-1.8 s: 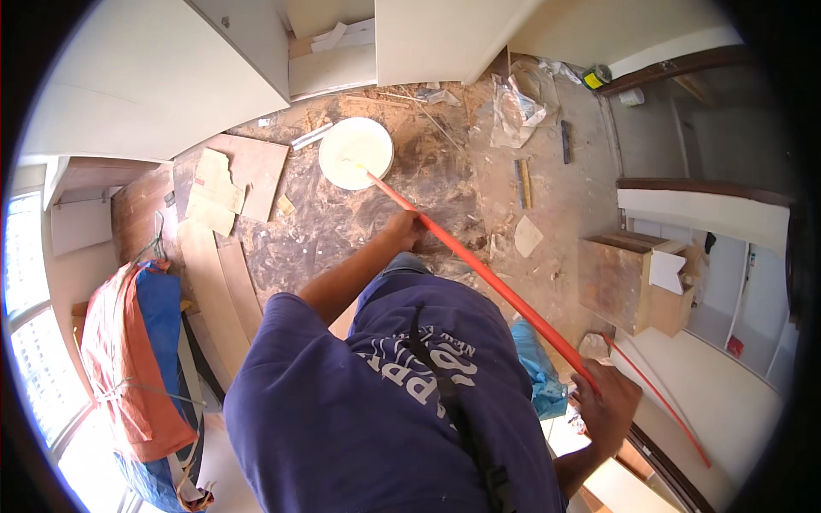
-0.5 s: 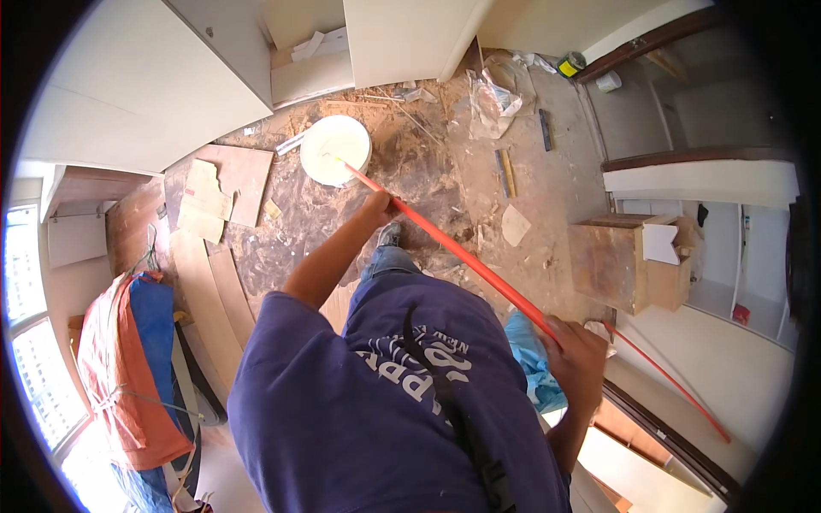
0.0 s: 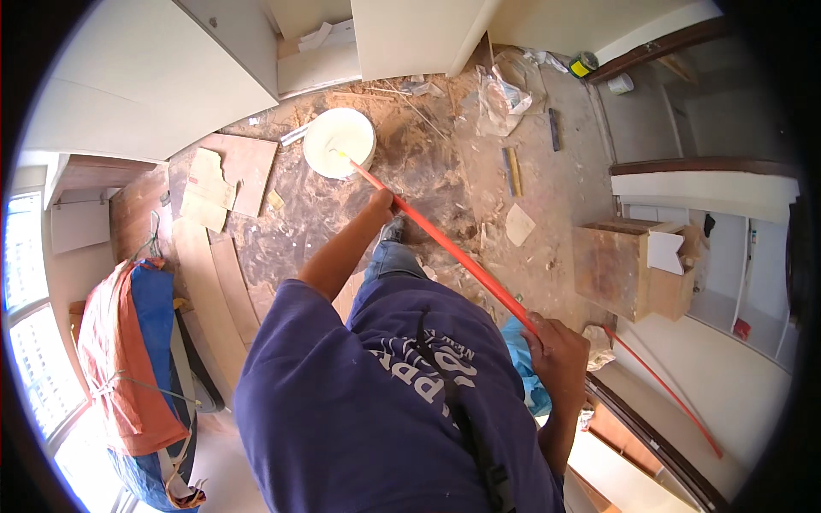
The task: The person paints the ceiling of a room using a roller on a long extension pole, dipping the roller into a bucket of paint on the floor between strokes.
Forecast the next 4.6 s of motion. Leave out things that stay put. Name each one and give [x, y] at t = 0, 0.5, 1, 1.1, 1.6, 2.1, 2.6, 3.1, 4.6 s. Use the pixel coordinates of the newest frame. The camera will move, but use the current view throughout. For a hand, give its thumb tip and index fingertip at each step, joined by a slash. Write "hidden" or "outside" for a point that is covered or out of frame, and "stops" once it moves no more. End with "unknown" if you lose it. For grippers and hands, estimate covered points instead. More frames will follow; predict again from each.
paint roller on orange extension pole: [427, 227] [436, 216] [452, 232] [445, 232] [441, 262] [469, 324] [480, 361] [478, 353] [464, 353]
left hand: [394, 192]/[398, 191] [404, 189]/[407, 189] [417, 199]/[420, 198] [410, 197]/[412, 195] [403, 211]/[406, 211] [455, 285]/[459, 285] [436, 286]/[441, 287] [436, 276]/[438, 280] [427, 281]/[429, 287]
right hand: [527, 335]/[534, 319] [553, 322]/[560, 307] [579, 356]/[588, 343] [575, 357]/[584, 345] [548, 388]/[555, 379] [562, 448]/[567, 450] [540, 445]/[544, 448] [536, 444]/[539, 442] [525, 444]/[529, 443]

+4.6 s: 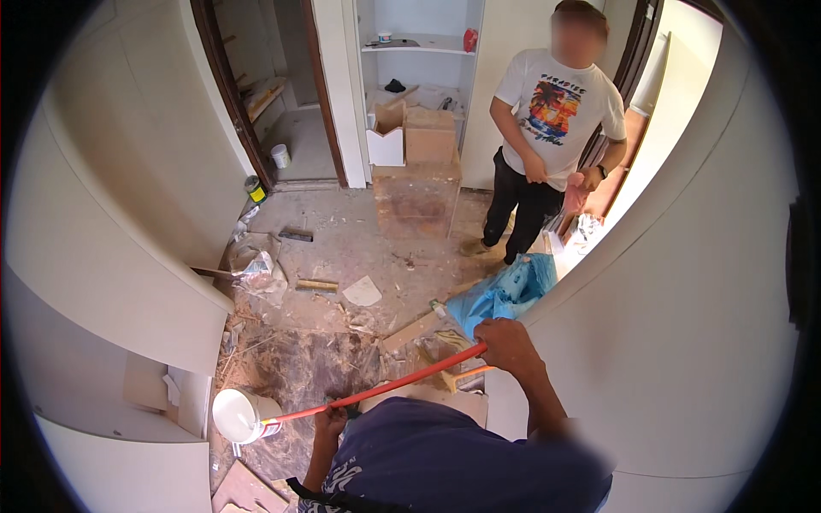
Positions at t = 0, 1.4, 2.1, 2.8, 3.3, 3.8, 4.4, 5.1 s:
paint roller on orange extension pole: [364, 395] [367, 391] [368, 392] [267, 404] [106, 309] hidden hidden hidden
left hand: [325, 401]/[330, 401] [330, 399]/[331, 399] [330, 399]/[334, 400] [356, 388]/[359, 384] [217, 349]/[220, 341] unknown
right hand: [484, 346]/[484, 341] [484, 342]/[481, 335] [485, 353]/[488, 341] [496, 319]/[499, 312] [396, 356]/[394, 343] [243, 385]/[248, 383] [107, 348]/[119, 356] [38, 320]/[47, 330]

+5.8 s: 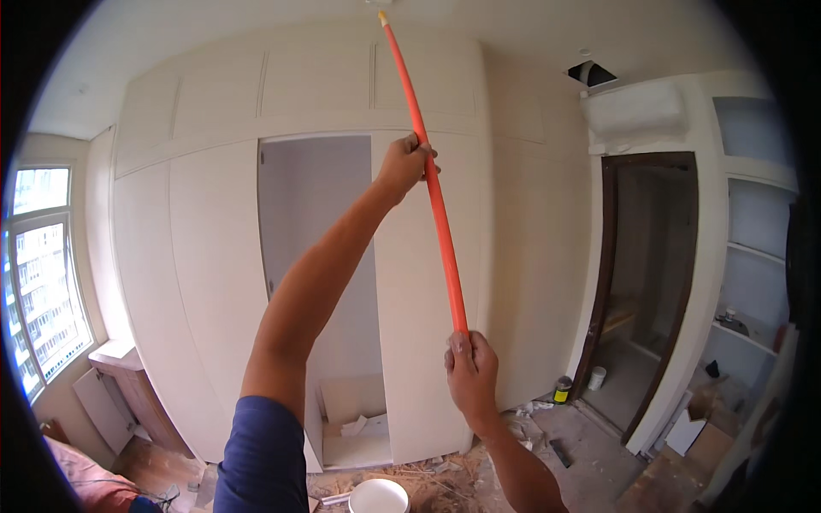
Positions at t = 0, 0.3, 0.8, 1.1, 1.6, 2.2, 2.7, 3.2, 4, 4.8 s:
paint roller on orange extension pole: [432, 180] [507, 183] [745, 234] hidden hidden [673, 219] [523, 175] [446, 160] [474, 171] [718, 214]
left hand: [428, 143]/[433, 149] [499, 143]/[498, 140] [754, 180]/[691, 130] unknown
right hand: [457, 327]/[448, 343] [522, 439]/[511, 452] outside unknown

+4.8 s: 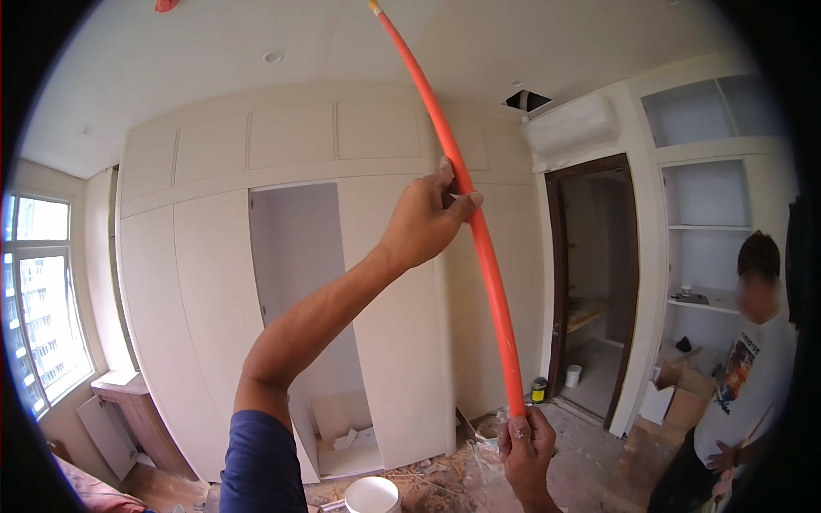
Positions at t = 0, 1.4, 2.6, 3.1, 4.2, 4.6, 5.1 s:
paint roller on orange extension pole: [471, 205] [426, 213] [427, 195] [502, 199] [454, 209] [397, 201] [354, 199]
left hand: [473, 195]/[462, 188] [441, 226]/[436, 219] [449, 235]/[445, 214] [540, 313]/[501, 212] [472, 254]/[450, 201] [407, 210]/[411, 203] [363, 207]/[368, 199]
right hand: [516, 414]/[507, 422] [467, 333]/[462, 348] [476, 316]/[471, 332] [558, 422]/[545, 431] [512, 401]/[504, 415] [439, 326]/[437, 343] [380, 278]/[378, 291]

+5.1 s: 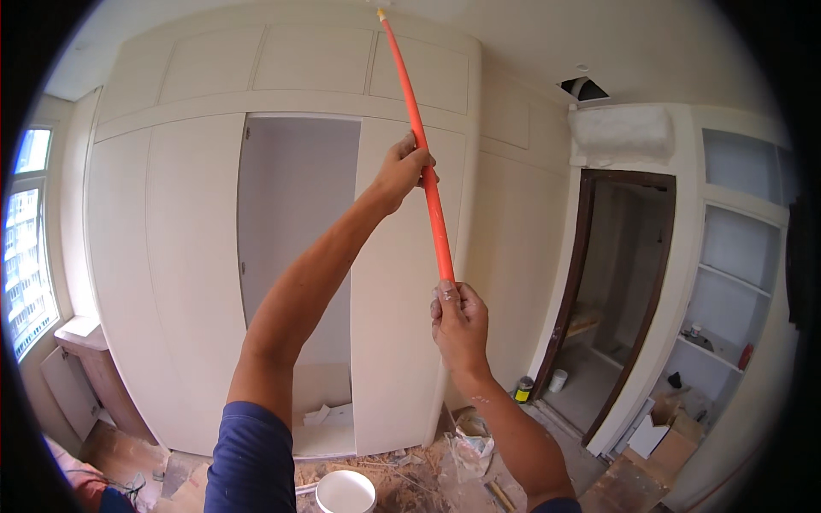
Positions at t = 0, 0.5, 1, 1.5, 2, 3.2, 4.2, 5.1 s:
paint roller on orange extension pole: [421, 141] [423, 149] [599, 152] hidden hidden [392, 150] [517, 157] [746, 292]
left hand: [427, 157]/[434, 147] [434, 180]/[424, 147] [567, 62]/[574, 71] unknown
right hand: [445, 280]/[436, 299] [449, 332]/[437, 345] outside unknown

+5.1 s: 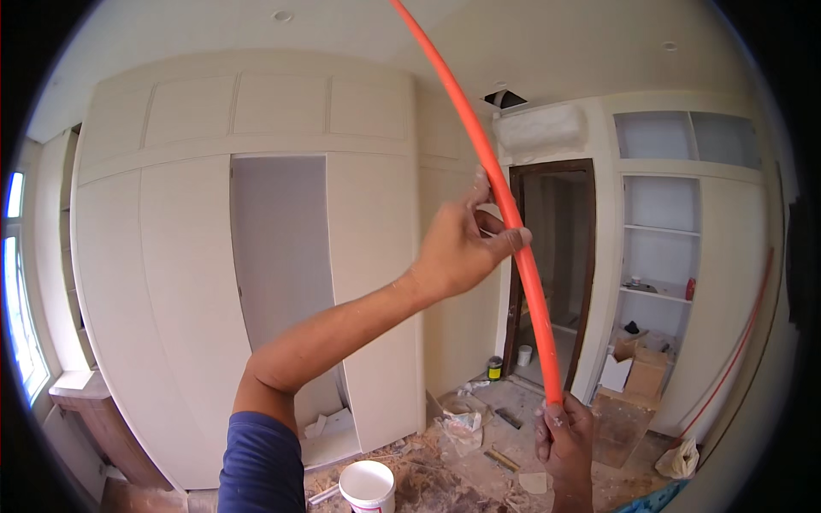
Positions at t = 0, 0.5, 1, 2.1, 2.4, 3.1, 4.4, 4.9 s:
paint roller on orange extension pole: [504, 199] [397, 162] [350, 164] [534, 164] [591, 177] [579, 179] [400, 192] [426, 365]
left hand: [524, 235]/[490, 176] [408, 170]/[407, 163] [355, 140]/[356, 146] [567, 282]/[549, 233] [623, 307]/[597, 237] [598, 263]/[589, 213] [379, 160]/[388, 164] [416, 341]/[429, 342]
right hand: [552, 400]/[543, 412] [446, 298]/[442, 317] [375, 244]/[376, 263] [566, 400]/[558, 404] [603, 422]/[592, 427] [615, 392]/[604, 401] [457, 304]/[455, 319] outside

